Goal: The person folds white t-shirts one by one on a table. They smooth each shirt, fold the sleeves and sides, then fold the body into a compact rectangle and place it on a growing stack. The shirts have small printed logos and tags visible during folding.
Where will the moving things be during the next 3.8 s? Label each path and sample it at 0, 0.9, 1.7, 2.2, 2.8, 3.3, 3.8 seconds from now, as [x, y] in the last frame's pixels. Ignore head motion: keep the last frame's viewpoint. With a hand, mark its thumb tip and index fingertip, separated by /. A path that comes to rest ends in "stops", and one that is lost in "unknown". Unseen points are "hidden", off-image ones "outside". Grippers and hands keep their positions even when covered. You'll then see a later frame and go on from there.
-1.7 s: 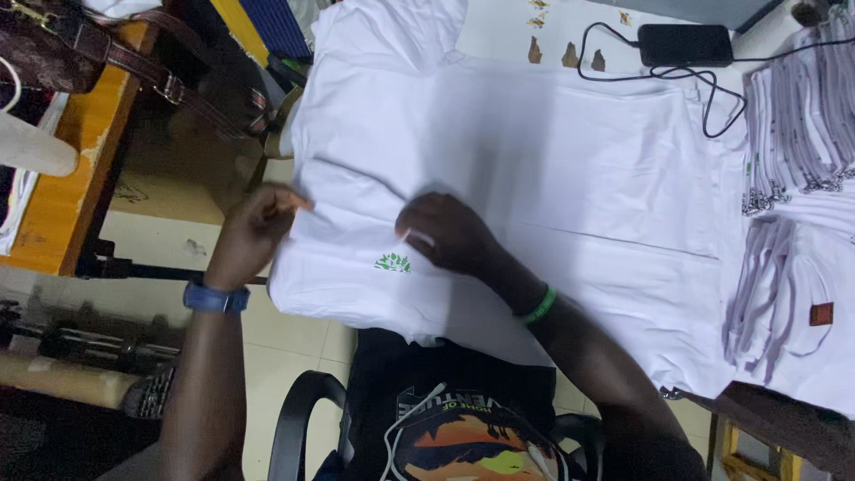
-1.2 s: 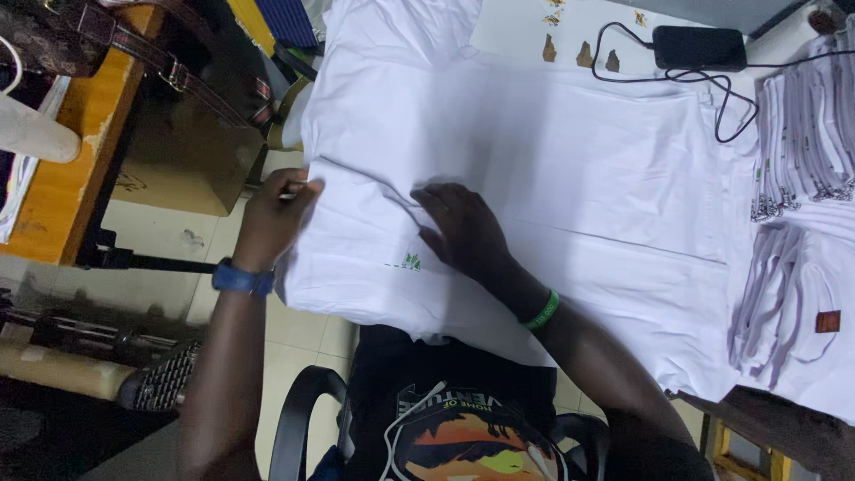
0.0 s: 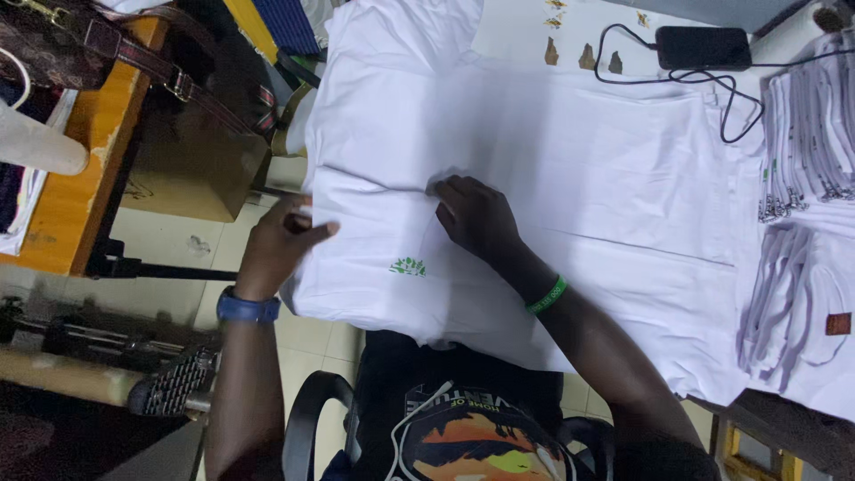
white t-shirt with green print: [529, 207] [527, 203] [509, 187] [500, 181] [518, 211] [512, 217] [508, 218]
left hand: [335, 222]/[314, 205] [318, 220]/[294, 200] [354, 57]/[342, 65] [328, 50]/[318, 55] [310, 154]/[301, 145] [308, 187]/[309, 178] [331, 136]/[322, 126]
right hand: [445, 204]/[436, 194] [438, 232]/[443, 226] [714, 125]/[716, 98] [700, 123]/[709, 96] [746, 218]/[748, 203] [729, 261]/[719, 252] [703, 197]/[708, 174]

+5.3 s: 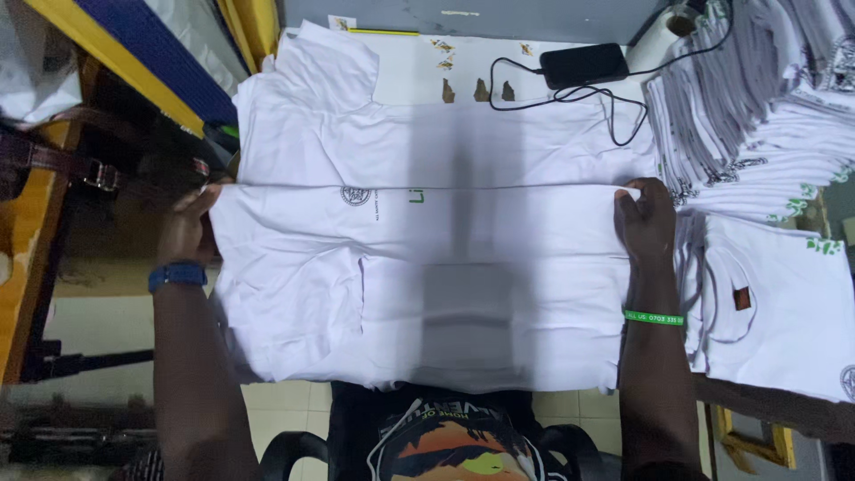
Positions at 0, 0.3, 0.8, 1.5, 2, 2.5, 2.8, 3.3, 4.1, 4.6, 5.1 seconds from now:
white t-shirt with green print: [421, 254] [426, 248] [423, 250] [425, 247] [427, 246] [434, 249] [437, 244] [440, 247] [447, 247] [456, 244] [429, 251]
left hand: [217, 205]/[216, 187] [205, 186]/[208, 199] [221, 196]/[221, 191] [222, 183]/[218, 199] [232, 184]/[223, 195] [249, 261]/[239, 237] [270, 346]/[269, 303] [264, 348]/[274, 338] [226, 214]/[225, 223] [240, 201]/[233, 199] [309, 283]/[302, 271]
right hand: [619, 191]/[630, 189] [639, 187]/[650, 188] [624, 193]/[641, 177] [628, 185]/[638, 183] [633, 181]/[634, 185] [502, 214]/[498, 195] [375, 297]/[368, 291] [337, 294]/[340, 287] [339, 212]/[343, 206] [340, 204]/[344, 198] [525, 274]/[522, 261]

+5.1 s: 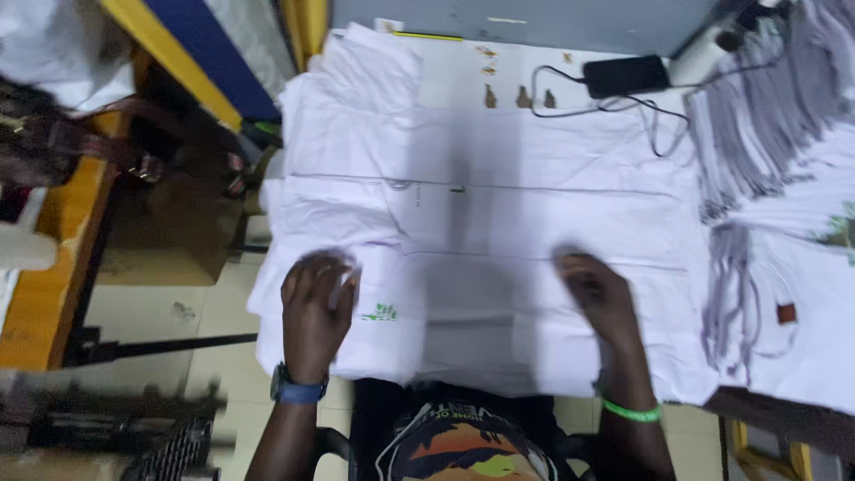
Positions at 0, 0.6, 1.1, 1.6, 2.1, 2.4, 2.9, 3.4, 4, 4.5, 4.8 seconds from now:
white t-shirt with green print: [461, 251] [461, 251] [459, 248] [450, 253] [441, 249] [398, 242] [388, 238] [408, 250] stops
left hand: [355, 279]/[348, 267] [565, 339]/[564, 317] [567, 328]/[567, 307] [573, 288]/[554, 242] [537, 288]/[532, 254] [460, 257]/[461, 240] [439, 274]/[408, 249] [421, 309]/[414, 295] [486, 331]/[487, 319] [519, 326]/[540, 305] [516, 313]/[537, 298]
right hand: [564, 277]/[561, 264] [673, 310]/[706, 300] [687, 265]/[692, 262] [661, 249]/[682, 258] [634, 223]/[652, 216] [487, 229]/[496, 210] [422, 242]/[420, 234] [424, 184]/[425, 174] [447, 173]/[449, 159] [510, 184]/[514, 176] [507, 188]/[513, 176]

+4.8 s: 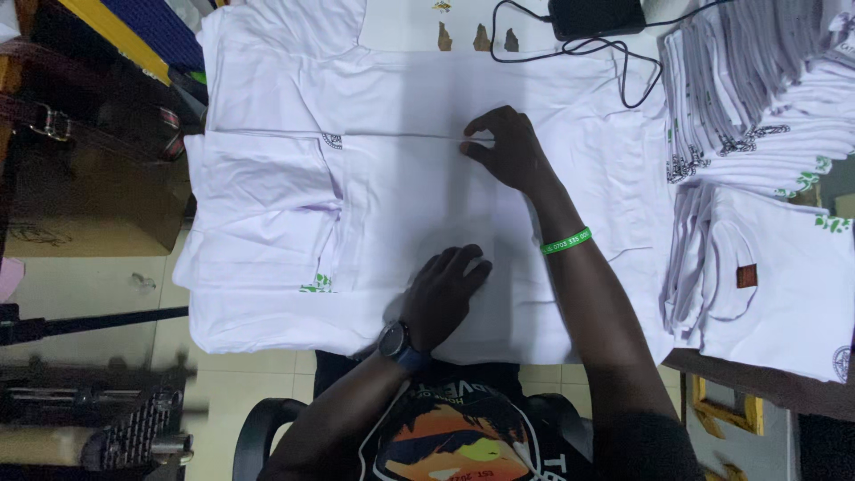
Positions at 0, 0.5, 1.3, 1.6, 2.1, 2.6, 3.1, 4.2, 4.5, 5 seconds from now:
white t-shirt with green print: [354, 214] [354, 213] [352, 215] [348, 216] [364, 215] [360, 217] [357, 219] [408, 236] [357, 228] [329, 232]
left hand: [465, 283]/[486, 266] [473, 285]/[481, 272] [480, 284]/[487, 285] [489, 295]/[495, 286] [493, 302]/[498, 300] [500, 303]/[513, 302] [493, 298]/[506, 278] [513, 324]/[508, 326] [327, 298]/[310, 297] [237, 280]/[226, 271]
right hand: [459, 146]/[466, 133] [460, 149]/[468, 133] [459, 149]/[465, 135] [464, 148]/[468, 138] [494, 146]/[492, 142] [490, 147]/[493, 141] [484, 151]/[489, 139] [562, 115]/[560, 109] [363, 98]/[346, 81] [274, 133]/[271, 128]

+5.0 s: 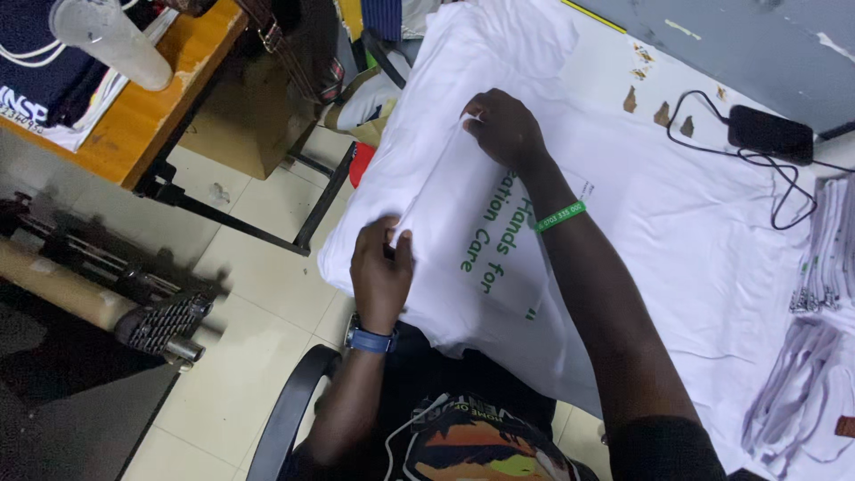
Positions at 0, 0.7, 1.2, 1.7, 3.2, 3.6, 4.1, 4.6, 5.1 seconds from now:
white t-shirt with green print: [494, 227] [535, 212] [576, 235] [586, 243] [617, 272] outside outside outside outside
left hand: [407, 235]/[398, 223] [464, 180]/[434, 173] [481, 275]/[504, 274] [534, 275]/[545, 257] [580, 244]/[564, 210] [819, 318]/outside outside/[853, 329] [784, 360]/[804, 333] [544, 366]/[567, 350]
right hand: [469, 124]/[468, 118] [601, 90]/[610, 75] [628, 303]/[620, 283] [632, 266]/[639, 256] [620, 310]/[626, 283] outside outside [779, 473]/[754, 470] [629, 417]/[646, 384]

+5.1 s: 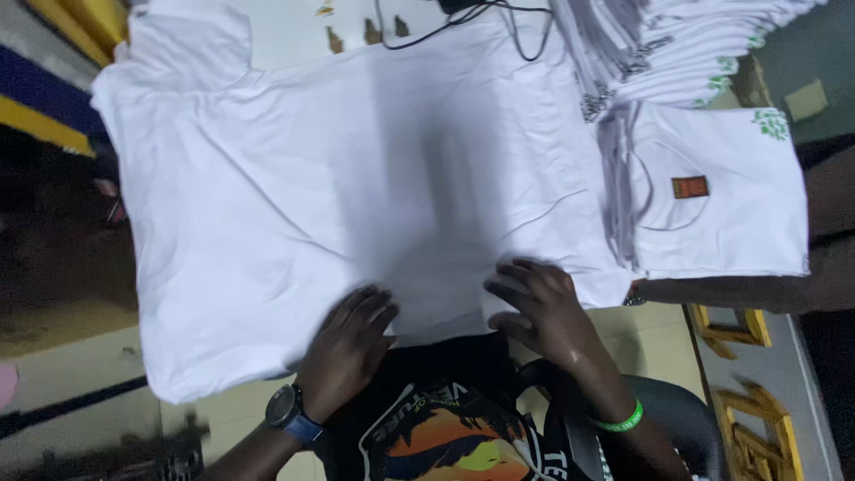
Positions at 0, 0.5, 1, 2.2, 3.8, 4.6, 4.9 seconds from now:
white t-shirt: [367, 207] [364, 195] [359, 190] [353, 169] [313, 119] [354, 203] [353, 180]
left hand: [388, 339]/[399, 311] [356, 301]/[358, 295] [321, 355]/[292, 309] [135, 355]/[127, 332] outside [109, 416]/[106, 397] [53, 297]/[42, 296]
right hand: [494, 321]/[487, 286] [492, 281]/[488, 270] [570, 255]/[553, 217] [598, 194]/[590, 177] [697, 112]/[693, 95] [610, 248]/[597, 234] [591, 185]/[586, 177]

